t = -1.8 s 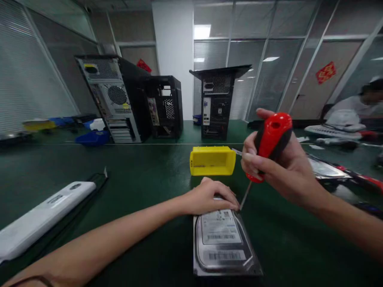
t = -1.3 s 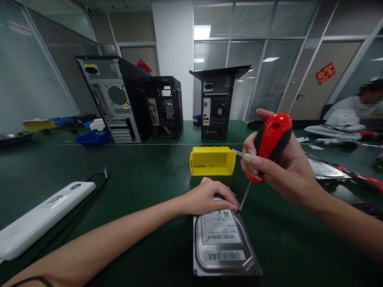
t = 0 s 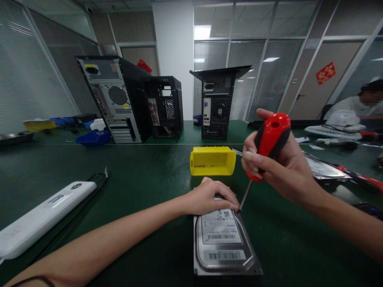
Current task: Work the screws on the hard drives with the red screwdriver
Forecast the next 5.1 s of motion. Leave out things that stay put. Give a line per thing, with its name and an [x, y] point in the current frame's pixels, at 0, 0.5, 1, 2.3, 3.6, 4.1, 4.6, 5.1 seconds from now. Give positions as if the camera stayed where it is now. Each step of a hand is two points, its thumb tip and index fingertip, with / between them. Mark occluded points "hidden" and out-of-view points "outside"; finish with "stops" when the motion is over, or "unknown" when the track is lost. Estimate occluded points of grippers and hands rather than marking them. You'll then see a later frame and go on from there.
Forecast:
red and black screwdriver: [267, 149] [267, 149] [268, 150] [268, 150] [264, 151] [267, 151] [256, 149] [258, 149]
left hand: [237, 208]/[242, 212] [237, 209]/[242, 212] [237, 208]/[242, 212] [237, 209]/[242, 212] [236, 211]/[243, 215] [237, 213]/[245, 213] [248, 220]/[242, 217] [247, 220]/[242, 218]
right hand: [250, 157]/[260, 115] [249, 158]/[260, 112] [249, 157]/[261, 113] [248, 158]/[261, 114] [276, 137]/[262, 125] [279, 129]/[267, 136] [268, 121]/[255, 128] [272, 126]/[259, 129]

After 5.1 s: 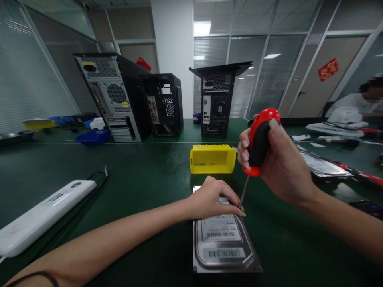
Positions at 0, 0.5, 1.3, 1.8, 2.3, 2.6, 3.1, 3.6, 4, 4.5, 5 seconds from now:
left hand: [246, 218]/[242, 216] [246, 218]/[245, 216] [246, 217]/[245, 216] [246, 218]/[244, 216] [246, 218]/[246, 216] [246, 217]/[247, 215] [241, 212]/[251, 207] [242, 208]/[250, 208] stops
right hand: [272, 122]/[259, 126] [255, 129]/[256, 122] [256, 132]/[255, 123] [254, 131]/[255, 122] [265, 121]/[242, 116] [252, 132]/[258, 130] [258, 123]/[243, 120] [265, 118]/[244, 116] [263, 119]/[247, 116] stops

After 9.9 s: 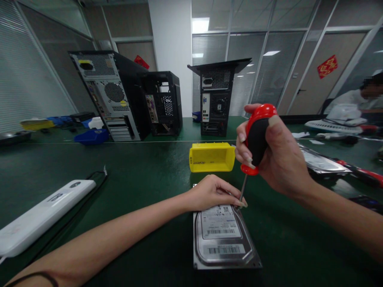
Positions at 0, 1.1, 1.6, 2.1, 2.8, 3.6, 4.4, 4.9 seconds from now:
right hand: [269, 119]/[247, 110] [273, 117]/[257, 108] [273, 116]/[253, 108] [272, 115]/[253, 108] [271, 116]/[253, 107] [272, 118]/[253, 110] [272, 118]/[255, 111] [279, 117]/[251, 109]

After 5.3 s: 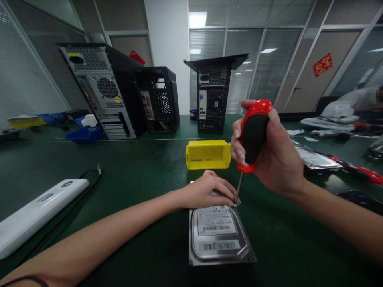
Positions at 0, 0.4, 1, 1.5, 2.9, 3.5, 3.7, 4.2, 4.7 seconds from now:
red and black screwdriver: [253, 140] [254, 140] [255, 141] [256, 140] [257, 142] [259, 141] [261, 141] [264, 142] [269, 143]
left hand: [234, 207]/[240, 207] [235, 205]/[240, 207] [239, 207]/[240, 207] [238, 207]/[239, 205] [237, 206]/[238, 204] [236, 206]/[237, 206] [237, 208]/[237, 206] [238, 224]/[245, 210] [238, 224]/[244, 210]
right hand: [268, 114]/[245, 106] [267, 117]/[252, 107] [279, 110]/[243, 110] [254, 124]/[257, 122] [267, 113]/[254, 119] [288, 96]/[251, 115] [269, 109]/[264, 117] [299, 93]/[253, 102] [268, 112]/[266, 114]

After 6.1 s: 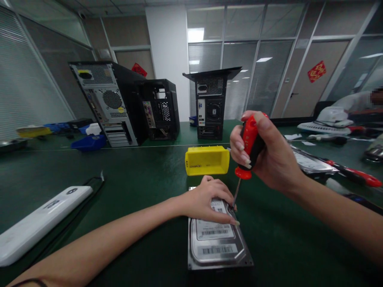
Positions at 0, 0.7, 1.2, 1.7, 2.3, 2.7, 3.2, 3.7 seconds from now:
red and black screwdriver: [250, 148] [249, 150] [249, 148] [245, 146] [243, 147] [239, 150] [243, 149] [245, 150]
right hand: [253, 115]/[243, 121] [264, 114]/[242, 127] [267, 108]/[241, 133] [252, 117]/[238, 142] [244, 123]/[240, 142] [247, 125]/[228, 125] [236, 130]/[237, 132] [245, 127]/[241, 126]

